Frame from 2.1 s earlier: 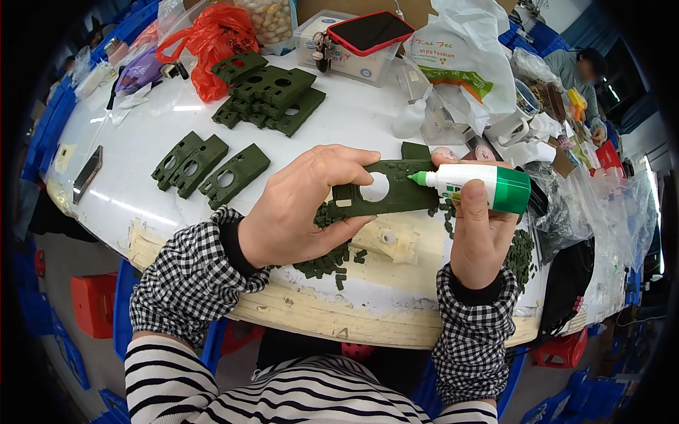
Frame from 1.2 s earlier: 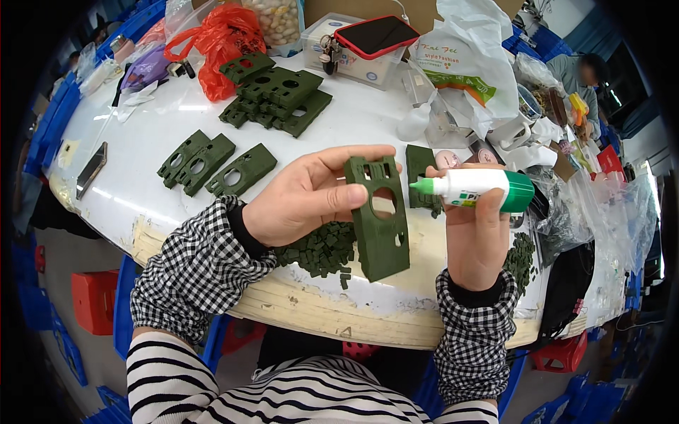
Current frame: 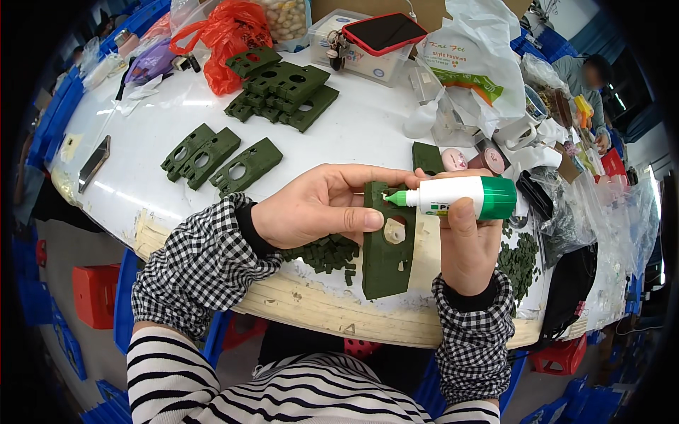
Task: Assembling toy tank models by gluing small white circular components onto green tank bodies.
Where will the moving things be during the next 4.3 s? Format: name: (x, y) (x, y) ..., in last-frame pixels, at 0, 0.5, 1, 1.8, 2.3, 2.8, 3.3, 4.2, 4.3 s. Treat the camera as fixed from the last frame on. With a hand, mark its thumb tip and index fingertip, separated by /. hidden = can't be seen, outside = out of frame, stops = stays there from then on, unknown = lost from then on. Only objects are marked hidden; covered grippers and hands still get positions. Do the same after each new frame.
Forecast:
white glue bottle with green cap: (456, 197) (452, 199) (471, 194) (471, 190) (474, 190) (471, 192) (485, 182) (501, 176) (506, 178)
green toy tank body: (388, 241) (387, 241) (385, 240) (385, 239) (384, 237) (383, 236) (386, 229) (174, 141) (174, 141)
left hand: (385, 220)/(412, 178) (387, 216)/(413, 178) (388, 218)/(414, 177) (386, 215)/(411, 176) (382, 212)/(410, 175) (383, 209)/(410, 173) (375, 211)/(399, 151) (165, 135)/(156, 128) (194, 98)/(183, 88)
right hand: (456, 202)/(444, 179) (445, 205)/(439, 182) (481, 193)/(464, 171) (481, 184)/(468, 164) (491, 183)/(467, 168) (473, 188)/(469, 161) (510, 176)/(491, 153) (523, 170)/(496, 158) (527, 171)/(502, 160)

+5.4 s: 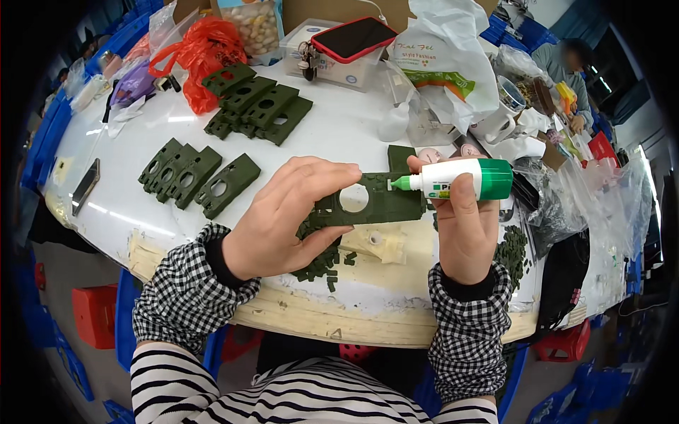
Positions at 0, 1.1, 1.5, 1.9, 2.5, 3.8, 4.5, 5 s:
white glue bottle with green cap: (456, 180) (453, 182) (452, 183) (450, 183) (460, 175) (408, 206) (410, 207) (425, 200)
green toy tank body: (366, 199) (362, 198) (362, 198) (362, 199) (348, 184) hidden (356, 260) (354, 259)
left hand: (341, 224)/(357, 174) (342, 225)/(357, 176) (342, 225)/(356, 175) (342, 225)/(356, 174) (318, 181)/(327, 133) unknown
right hand: (460, 175)/(457, 154) (451, 183)/(454, 157) (447, 183)/(454, 158) (453, 181)/(455, 158) (488, 169)/(454, 154) (403, 215)/(395, 193) (404, 215)/(393, 193) (430, 202)/(413, 181)

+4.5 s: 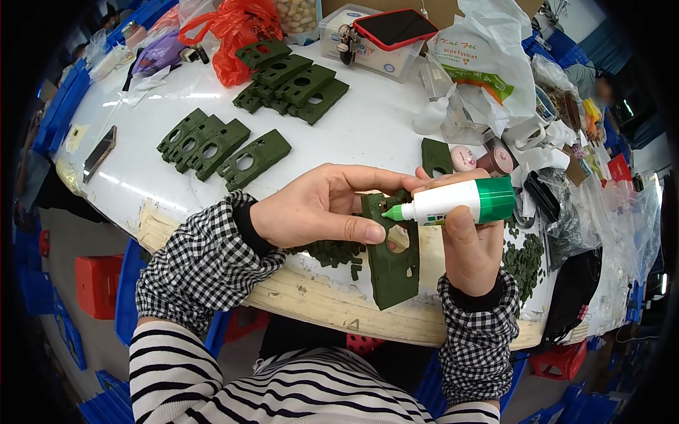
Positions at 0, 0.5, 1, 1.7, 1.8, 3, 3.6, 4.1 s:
white glue bottle with green cap: (453, 202) (467, 197) (475, 192) (474, 192) (474, 193) (474, 195) (476, 194) (515, 176)
green toy tank body: (393, 250) (392, 249) (390, 251) (390, 251) (390, 251) (391, 251) (392, 250) (293, 123)
left hand: (385, 237)/(415, 184) (387, 239)/(418, 182) (385, 239)/(419, 180) (385, 239)/(418, 179) (384, 239)/(418, 179) (383, 237)/(416, 178) (385, 236)/(418, 177) (247, 127)/(252, 62)
right hand: (447, 209)/(436, 186) (473, 199)/(456, 176) (478, 191)/(468, 168) (475, 192)/(467, 167) (475, 192)/(468, 167) (477, 193)/(472, 157) (485, 189)/(467, 161) (542, 179)/(514, 158)

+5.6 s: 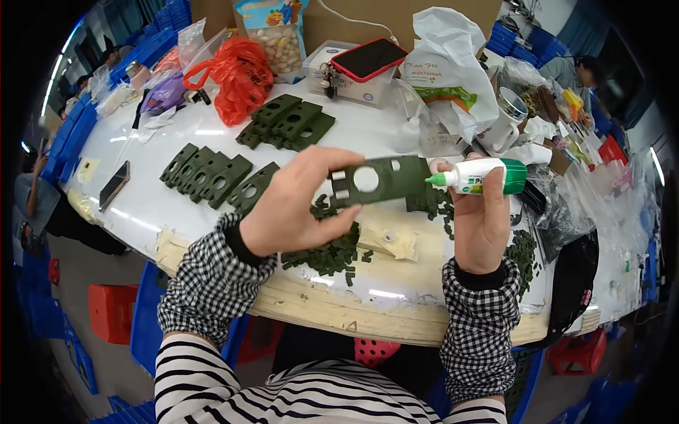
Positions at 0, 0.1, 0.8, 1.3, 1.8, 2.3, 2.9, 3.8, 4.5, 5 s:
white glue bottle with green cap: (478, 177) (467, 179) (451, 188) (450, 190) (452, 189) (449, 190) (453, 187) (426, 204) (418, 205) (421, 204)
green toy tank body: (382, 180) (381, 204) (374, 207) (374, 209) (373, 208) (373, 207) (372, 207) (363, 248) stops
left hand: (346, 201)/(354, 152) (353, 227)/(362, 187) (352, 236)/(346, 205) (353, 237)/(349, 206) (356, 235)/(349, 203) (358, 236)/(349, 202) (357, 236)/(349, 202) (350, 217)/(381, 194) unknown
right hand: (499, 173)/(474, 159) (484, 175)/(461, 159) (444, 187)/(450, 163) (444, 188)/(447, 167) (449, 186)/(453, 163) (443, 188)/(447, 169) (456, 181)/(455, 163) (431, 206)/(417, 186) (419, 210)/(406, 194) (424, 209)/(409, 194)

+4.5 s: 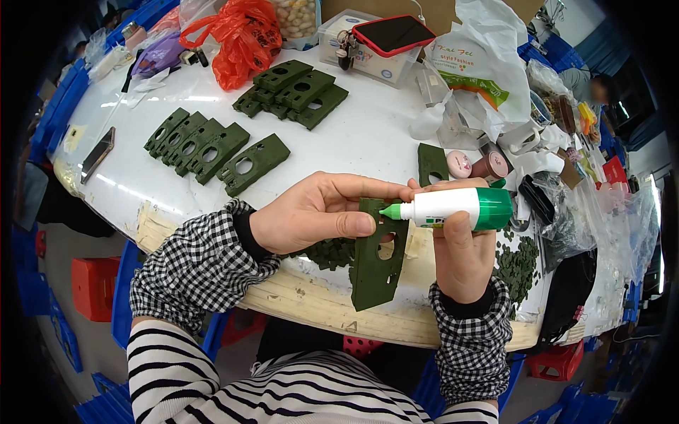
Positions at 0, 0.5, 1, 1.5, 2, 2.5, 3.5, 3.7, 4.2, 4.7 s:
white glue bottle with green cap: (450, 209) (453, 207) (448, 210) (447, 210) (471, 201) stops
right hand: (453, 216)/(434, 192) (459, 215)/(437, 192) (452, 217)/(435, 193) (452, 215)/(437, 191) (493, 196)/(460, 183) (471, 200)/(459, 178) (477, 197)/(460, 179) (477, 198)/(459, 180) (474, 197)/(457, 182) (474, 200)/(453, 184)

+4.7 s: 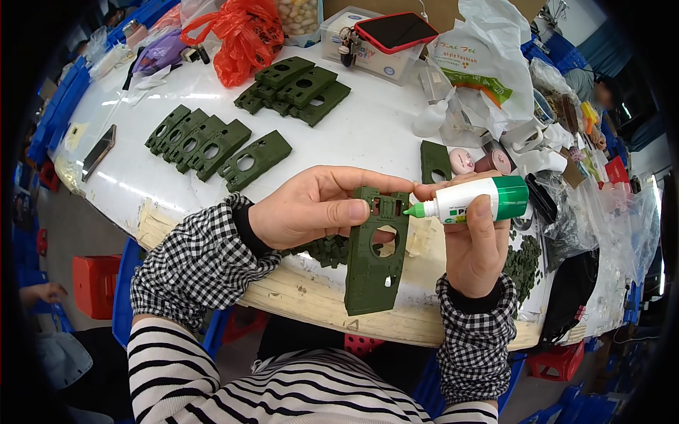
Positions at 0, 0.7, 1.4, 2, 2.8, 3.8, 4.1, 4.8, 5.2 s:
white glue bottle with green cap: (469, 200) (468, 201) (491, 193) (535, 329) (546, 370) (540, 349) (536, 343) (550, 254) (533, 204)
green toy tank body: (377, 250) (381, 244) (386, 237) (130, 139) (146, 133) stops
right hand: (477, 197)/(456, 181) (477, 198)/(458, 179) (518, 191)/(491, 162) (554, 349)/(540, 307) (556, 381)/(546, 366) (551, 353)/(540, 343) (549, 347)/(538, 338) (561, 249)/(547, 243) (538, 195)/(529, 193)

